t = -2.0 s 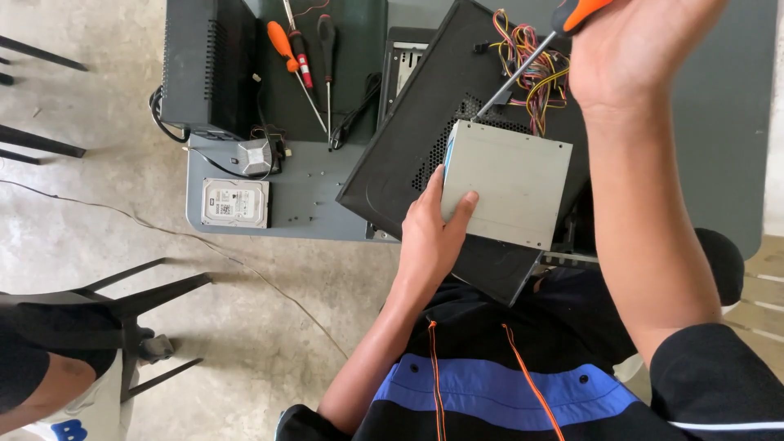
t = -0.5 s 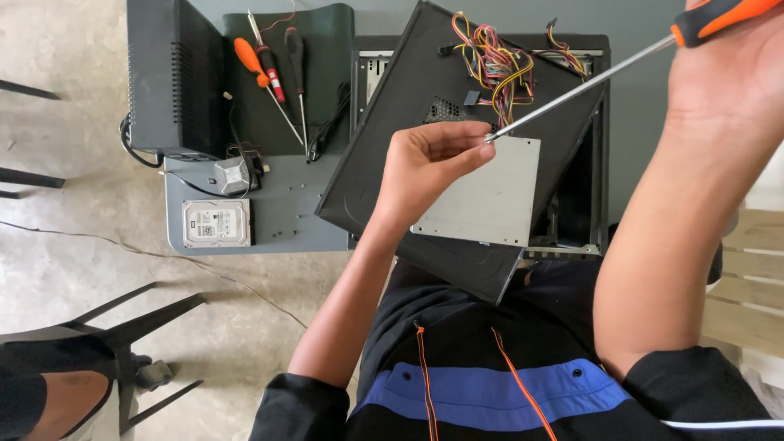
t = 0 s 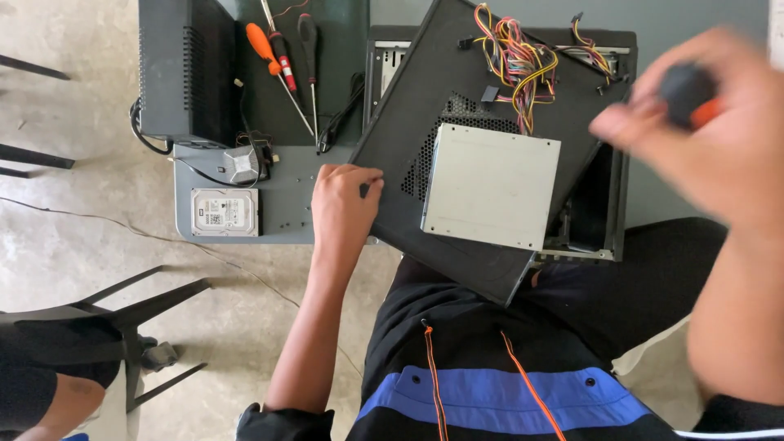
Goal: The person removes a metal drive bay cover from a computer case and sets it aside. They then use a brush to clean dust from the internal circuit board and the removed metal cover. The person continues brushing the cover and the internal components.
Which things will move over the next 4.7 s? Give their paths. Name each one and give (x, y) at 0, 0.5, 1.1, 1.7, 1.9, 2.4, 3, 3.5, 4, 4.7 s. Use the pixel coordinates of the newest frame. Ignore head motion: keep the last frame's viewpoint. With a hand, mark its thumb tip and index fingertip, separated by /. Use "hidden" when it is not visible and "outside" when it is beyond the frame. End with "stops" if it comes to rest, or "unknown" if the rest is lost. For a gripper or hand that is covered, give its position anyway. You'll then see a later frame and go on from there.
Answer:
orange and black screwdriver: (692, 100) (566, 217) (549, 216) (560, 211) (560, 205) (604, 197) (592, 215) (601, 233) (617, 232) (616, 239)
grey metal power supply cover: (492, 187) (492, 187) (494, 184) (496, 176) (493, 164) (507, 171) (507, 172) (512, 164) (495, 169) (486, 179)
power supply unit with circuit board and coloured wires: (491, 187) (491, 187) (493, 184) (495, 176) (492, 165) (504, 172) (504, 173) (512, 165) (497, 171) (492, 180)
small silver screw: (434, 167) (378, 189) stops
left hand: (376, 183)/(378, 173) (372, 194)/(370, 180) (454, 186)/(428, 151) (452, 181)/(427, 145) (449, 179)/(426, 145) (462, 180)/(435, 152) (481, 182)/(436, 152) (481, 176)/(429, 156) (455, 178)/(434, 154) (476, 165)/(445, 161)
right hand: (613, 112)/(657, 92) (512, 261)/(532, 164) (508, 255)/(530, 149) (515, 249)/(535, 148) (518, 241)/(530, 152) (558, 212)/(567, 140) (547, 197)/(560, 179) (566, 186)/(562, 170) (592, 175)/(572, 170) (586, 194)/(571, 173)

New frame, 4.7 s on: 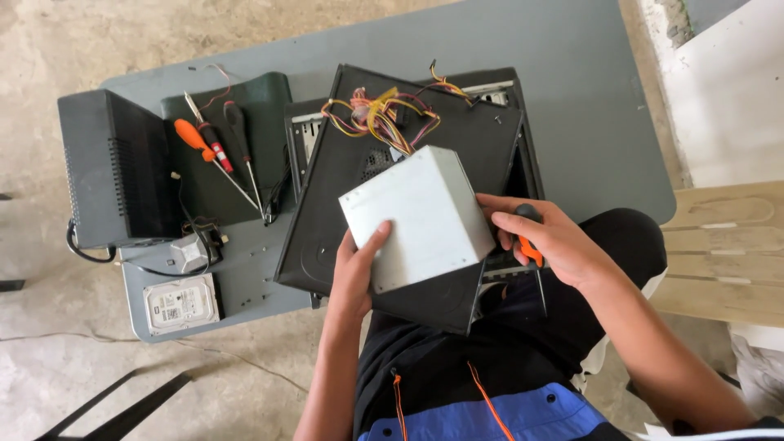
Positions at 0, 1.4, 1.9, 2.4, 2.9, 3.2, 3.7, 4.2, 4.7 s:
orange and black screwdriver: (533, 251) (521, 235) (517, 226) (500, 229) (506, 248) (509, 254) (514, 249) (523, 231) (529, 225)
grey metal power supply cover: (414, 220) (444, 237) (445, 235) (436, 237) (427, 233) (423, 237) (424, 230) (432, 218) (433, 214)
power supply unit with circuit board and coloured wires: (419, 220) (432, 221) (439, 233) (430, 238) (423, 234) (420, 237) (423, 231) (431, 222) (435, 222)
left hand: (391, 216)/(373, 213) (421, 247)/(361, 205) (414, 233)/(372, 223) (398, 232)/(365, 226) (381, 224)/(359, 230) (399, 244)/(354, 228) (392, 239)/(356, 223) (387, 230)/(352, 221) (385, 222)/(356, 215)
right hand: (496, 218)/(483, 201) (474, 262)/(479, 218) (466, 235)/(475, 208) (448, 256)/(472, 192) (469, 275)/(462, 198) (474, 272)/(461, 213) (473, 262)/(477, 211) (486, 239)/(488, 181) (487, 219)/(483, 189)

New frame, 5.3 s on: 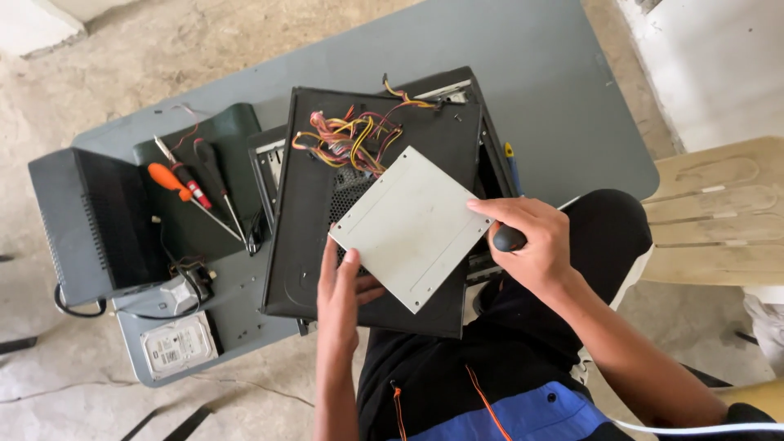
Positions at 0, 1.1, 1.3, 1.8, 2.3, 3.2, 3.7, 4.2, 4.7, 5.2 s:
orange and black screwdriver: (510, 239) (503, 229) (513, 217) (731, 115) (652, 141) (731, 44) (568, 88) (549, 112) (542, 116) (542, 116)
grey metal power supply cover: (412, 229) (420, 224) (424, 210) (687, 62) (575, 108) (546, 104) stops
power supply unit with circuit board and coloured wires: (412, 232) (411, 231) (404, 238) (419, 223) (412, 207) (412, 198) (410, 197) (411, 190) (402, 212) (394, 216)
left hand: (350, 251)/(331, 238) (381, 267)/(330, 232) (371, 259)/(327, 219) (463, 247)/(451, 222) (453, 249)/(464, 222) (459, 240)/(462, 212) (454, 238)/(460, 211) (440, 235)/(438, 213) (363, 214)/(332, 180) (380, 227)/(321, 182)
right hand: (497, 212)/(467, 199) (469, 214)/(479, 188) (482, 200)/(492, 173) (725, 67)/(775, 64) (622, 123)/(624, 128) outside/(756, 14) (587, 87)/(591, 83) (571, 110)/(571, 100) (532, 182)/(531, 183) (452, 180)/(442, 166)

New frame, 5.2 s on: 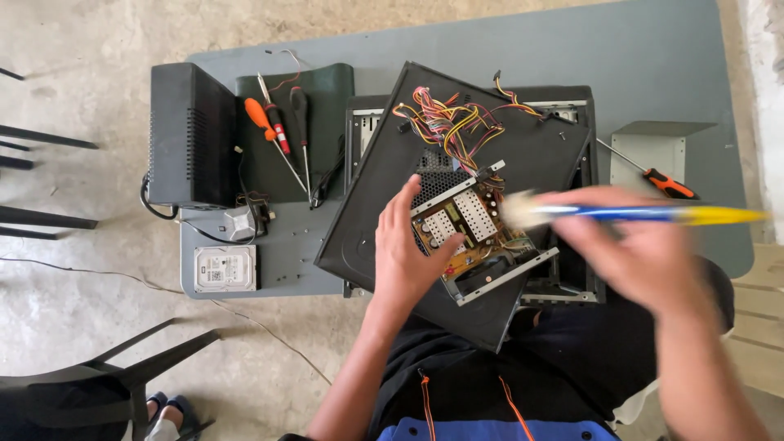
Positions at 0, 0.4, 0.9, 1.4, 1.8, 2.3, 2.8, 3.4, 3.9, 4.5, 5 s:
power supply unit with circuit board and coloured wires: (479, 234) (471, 236) (465, 231) (465, 230) (466, 230) (466, 224) (466, 227) (469, 231) (465, 231) (473, 225) (474, 219)
blue and yellow paintbrush: (625, 213) (509, 225) (466, 273) (466, 246) (477, 244) (460, 262) (416, 293) (411, 297) (479, 257) (433, 268) (433, 259)
left hand: (460, 239)/(418, 179) (467, 241)/(431, 186) (429, 194)/(425, 172) (433, 190)/(443, 182) (433, 190)/(441, 178) (445, 182)/(451, 166) (467, 182)/(451, 184) (471, 182)/(454, 187) (466, 177)/(460, 182) (417, 183)/(441, 177) (416, 184)/(438, 179)
right hand: (564, 220)/(557, 202) (486, 230)/(465, 214) (457, 265)/(439, 254) (458, 246)/(441, 234) (458, 260)/(437, 248) (441, 273)/(426, 269) (416, 291)/(420, 290) (429, 289)/(431, 290) (454, 256)/(445, 255) (425, 252)/(410, 230) (429, 243)/(407, 233)

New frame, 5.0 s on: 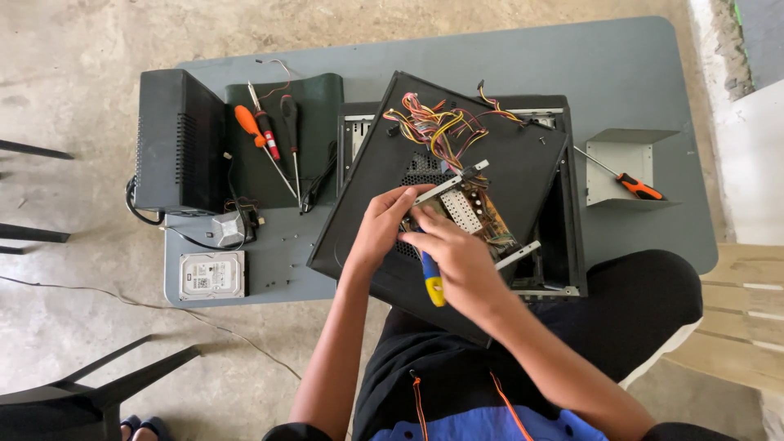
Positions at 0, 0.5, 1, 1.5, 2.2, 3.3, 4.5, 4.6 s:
power supply unit with circuit board and coloured wires: (468, 224) (452, 231) (468, 232) (467, 236) (472, 235) (471, 238) (468, 226) (468, 227)
blue and yellow paintbrush: (430, 263) (494, 236) (559, 191) (572, 203) (544, 211) (552, 215) (493, 124) (497, 140)
left hand: (412, 190)/(432, 186) (410, 189)/(425, 183) (457, 160)/(447, 146) (459, 162)/(465, 156) (458, 162)/(463, 155) (457, 163)/(464, 157) (459, 165)/(430, 113) (456, 164)/(422, 108)
right hand: (426, 247)/(404, 238) (466, 230)/(451, 225) (532, 182)/(526, 175) (532, 198)/(526, 192) (521, 215)/(514, 213) (524, 214)/(518, 213) (461, 125)/(456, 118) (470, 138)/(464, 133)

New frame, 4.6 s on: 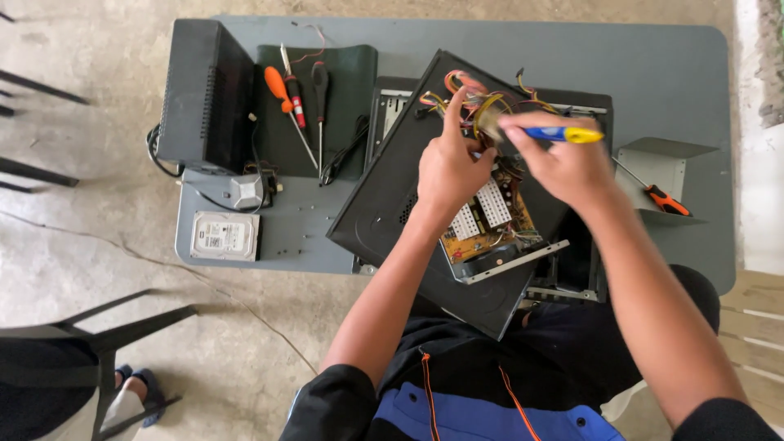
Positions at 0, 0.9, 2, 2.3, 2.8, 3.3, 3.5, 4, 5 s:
power supply unit with circuit board and coloured wires: (492, 218) (492, 220) (488, 227) (491, 230) (482, 227) (479, 226) (477, 226) (478, 231) (497, 234)
blue and yellow paintbrush: (539, 131) (579, 103) (583, 36) (551, 223) (509, 228) (493, 239) (485, 243) (557, 212) (576, 238)
left hand: (489, 152)/(463, 88) (490, 152)/(477, 90) (495, 152)/(473, 105) (489, 175)/(469, 171) (481, 172)/(472, 194) (476, 171)/(476, 176) (477, 172)/(476, 178) (477, 173)/(449, 191) (438, 205)/(458, 196)
right hand: (510, 125)/(504, 120) (557, 102)/(546, 103) (536, 33)/(527, 38) (524, 228)/(506, 202) (498, 238)/(478, 227) (476, 248)/(460, 239) (476, 247)/(459, 240) (517, 211)/(501, 206) (571, 225)/(540, 218)

